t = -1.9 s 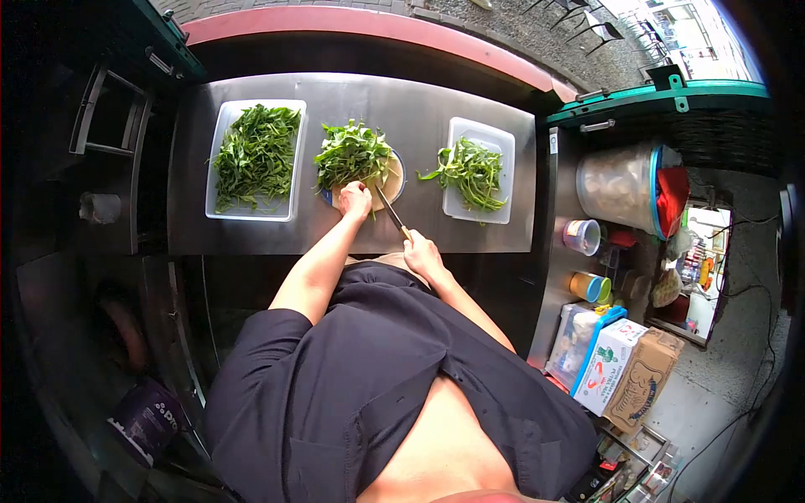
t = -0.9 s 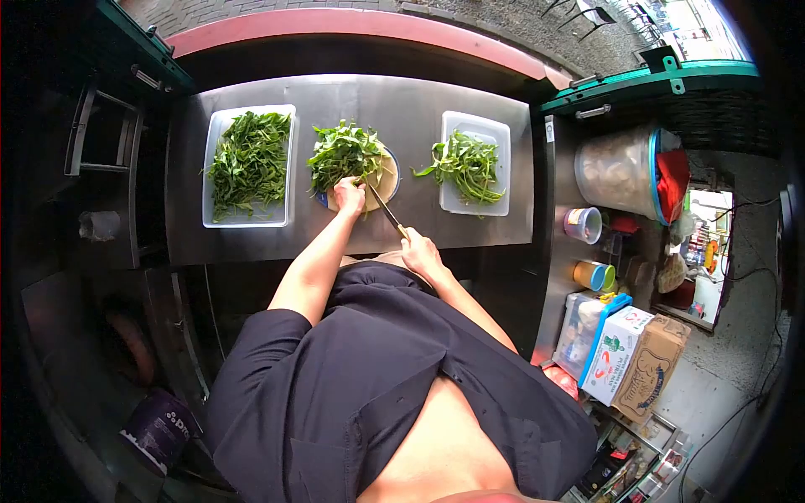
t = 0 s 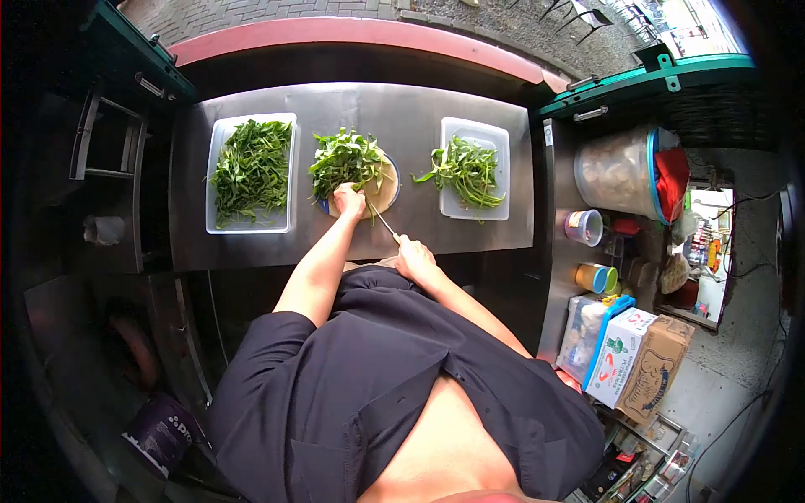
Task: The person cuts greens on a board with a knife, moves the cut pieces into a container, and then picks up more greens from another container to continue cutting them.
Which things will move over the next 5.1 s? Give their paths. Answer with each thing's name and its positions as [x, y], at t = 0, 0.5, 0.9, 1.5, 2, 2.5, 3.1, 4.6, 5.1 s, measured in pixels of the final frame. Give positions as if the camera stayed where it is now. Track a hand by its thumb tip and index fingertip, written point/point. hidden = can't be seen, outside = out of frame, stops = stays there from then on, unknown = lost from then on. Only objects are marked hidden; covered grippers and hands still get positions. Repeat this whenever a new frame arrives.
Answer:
kitchen knife with wooden handle: [387, 226] [395, 218] [386, 220] [388, 218] [398, 219] [394, 217] [386, 222] [399, 210] [396, 223]
right hand: [402, 253]/[405, 247] [406, 240]/[411, 238] [400, 241]/[404, 238] [401, 239]/[405, 236] [411, 240]/[416, 237] [407, 241]/[410, 237] [401, 244]/[405, 243] [410, 234]/[414, 229] [409, 244]/[411, 239]

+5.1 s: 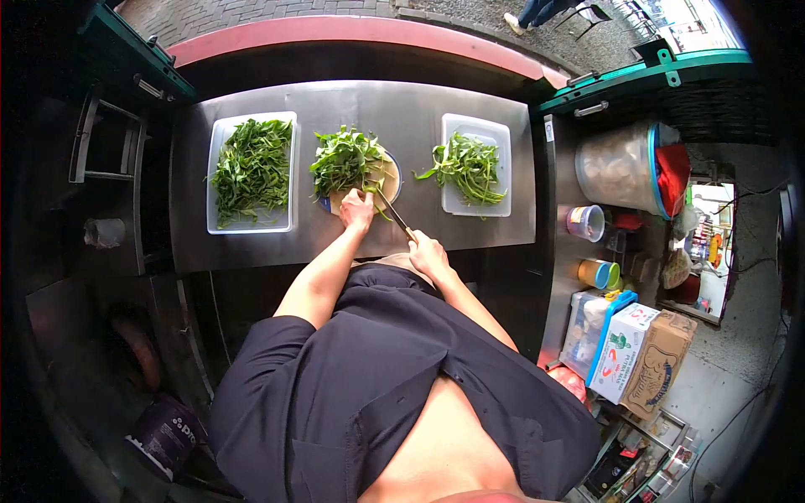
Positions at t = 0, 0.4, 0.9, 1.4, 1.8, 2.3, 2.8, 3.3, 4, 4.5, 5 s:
green vegetable stalk: [380, 209] [377, 207] [378, 214] [379, 215] [377, 213] [380, 214] [379, 216] [374, 220] [373, 220] [371, 224] [368, 225]
left hand: [367, 189]/[360, 194] [347, 186]/[352, 194] [367, 195]/[363, 197] [366, 200]/[361, 202] stops
right hand: [411, 242]/[413, 236] [411, 245]/[413, 240] [411, 239]/[414, 235] [403, 236]/[406, 232] [404, 236]/[407, 234] [408, 235]/[408, 231] [418, 245]/[418, 242] [410, 240]/[411, 235] [425, 231]/[424, 227] stops

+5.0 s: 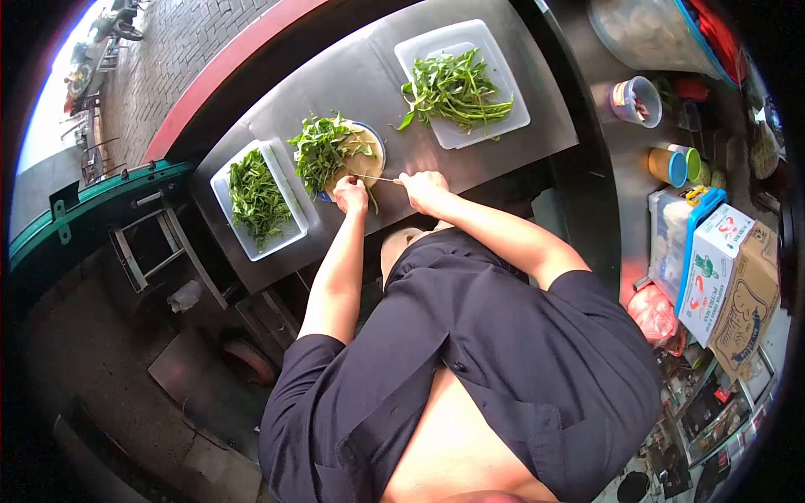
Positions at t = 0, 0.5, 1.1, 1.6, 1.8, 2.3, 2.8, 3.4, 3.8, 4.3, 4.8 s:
kitchen knife with wooden handle: [387, 180] [399, 182] [399, 174] [420, 146] [422, 144] [416, 139] stops
green vegetable stalk: [371, 197] [371, 195] [366, 193] [363, 182] [361, 184] [362, 189] hidden hidden hidden hidden hidden
left hand: [360, 179]/[354, 179] [360, 179]/[356, 180] [353, 179]/[351, 182] [364, 182]/[350, 178] [367, 185]/[353, 182] [380, 209]/[371, 199] [355, 213]/[347, 205] [344, 179]/[341, 171] [356, 176]/[342, 167] [324, 171]/[317, 164] [324, 165]/[321, 169]
right hand: [413, 191]/[408, 183] [425, 194]/[420, 187] [427, 188]/[420, 181] [446, 177]/[442, 160] [450, 176]/[446, 157] [393, 176]/[387, 164] [363, 165]/[363, 161] [358, 152]/[353, 140] [344, 151]/[342, 145] [333, 157]/[332, 149] [338, 163]/[335, 158]

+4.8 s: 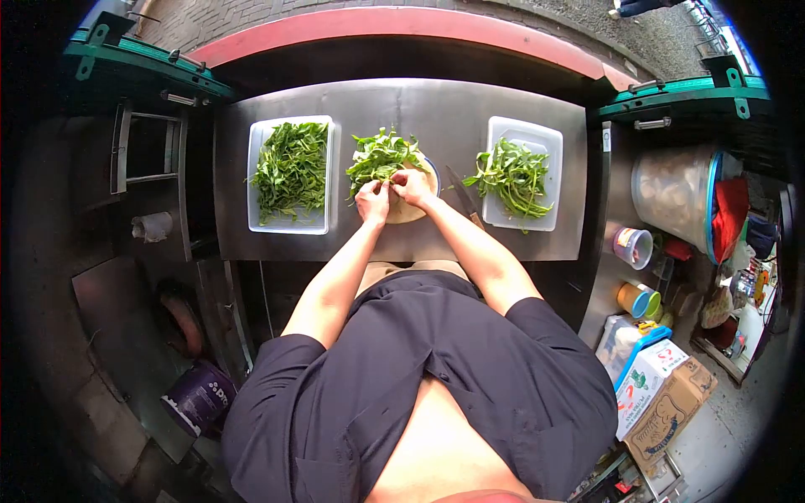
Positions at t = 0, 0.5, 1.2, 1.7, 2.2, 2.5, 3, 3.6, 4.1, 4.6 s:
kitchen knife with wooden handle: [465, 199] [465, 199] [465, 199] [465, 199] [465, 199] [465, 199] [465, 199] [465, 201] [468, 224] [441, 220]
green vegetable stems: [386, 184] [373, 204] [365, 220] [363, 215] [370, 205] [368, 204] [368, 207] [409, 210] [413, 205] [416, 209]
left hand: [387, 181]/[379, 182] [371, 194]/[369, 198] [364, 214]/[369, 213] [361, 212]/[362, 205] [373, 203]/[373, 199] [371, 199]/[370, 196] [367, 197]/[364, 194] [410, 204]/[404, 205] [412, 215]/[407, 200] [409, 227]/[415, 203]
right hand: [393, 186]/[392, 180] [384, 163]/[388, 156] [384, 210]/[385, 205] [369, 171]/[367, 164] [370, 198]/[370, 194] [370, 191]/[371, 188] [372, 167]/[371, 162] [469, 232]/[479, 217] [469, 242]/[472, 234] [450, 244]/[451, 235]

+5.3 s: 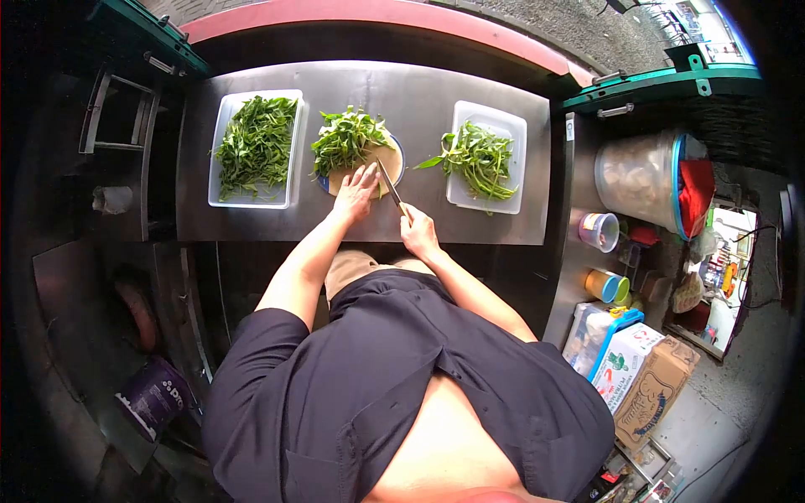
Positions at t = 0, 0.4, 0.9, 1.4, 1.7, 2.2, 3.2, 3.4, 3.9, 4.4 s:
right hand: [403, 217]/[403, 204] [404, 213]/[402, 200] [406, 209]/[404, 195] [405, 209]/[402, 197] [407, 207]/[403, 195] [407, 209]/[403, 200] [409, 208]/[406, 198] [410, 207]/[406, 197] [415, 198]/[411, 191] [419, 216]/[419, 204]

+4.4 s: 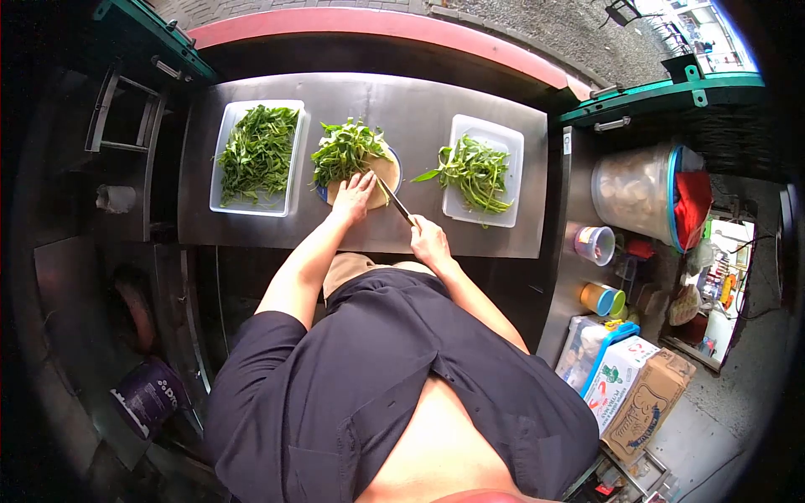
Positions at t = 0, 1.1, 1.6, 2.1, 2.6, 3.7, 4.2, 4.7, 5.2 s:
right hand: [414, 227]/[414, 216] [413, 225]/[410, 218] [412, 219]/[410, 215] [415, 217]/[415, 215] [423, 222]/[419, 219] [425, 240]/[421, 232] [425, 231]/[419, 223] stops

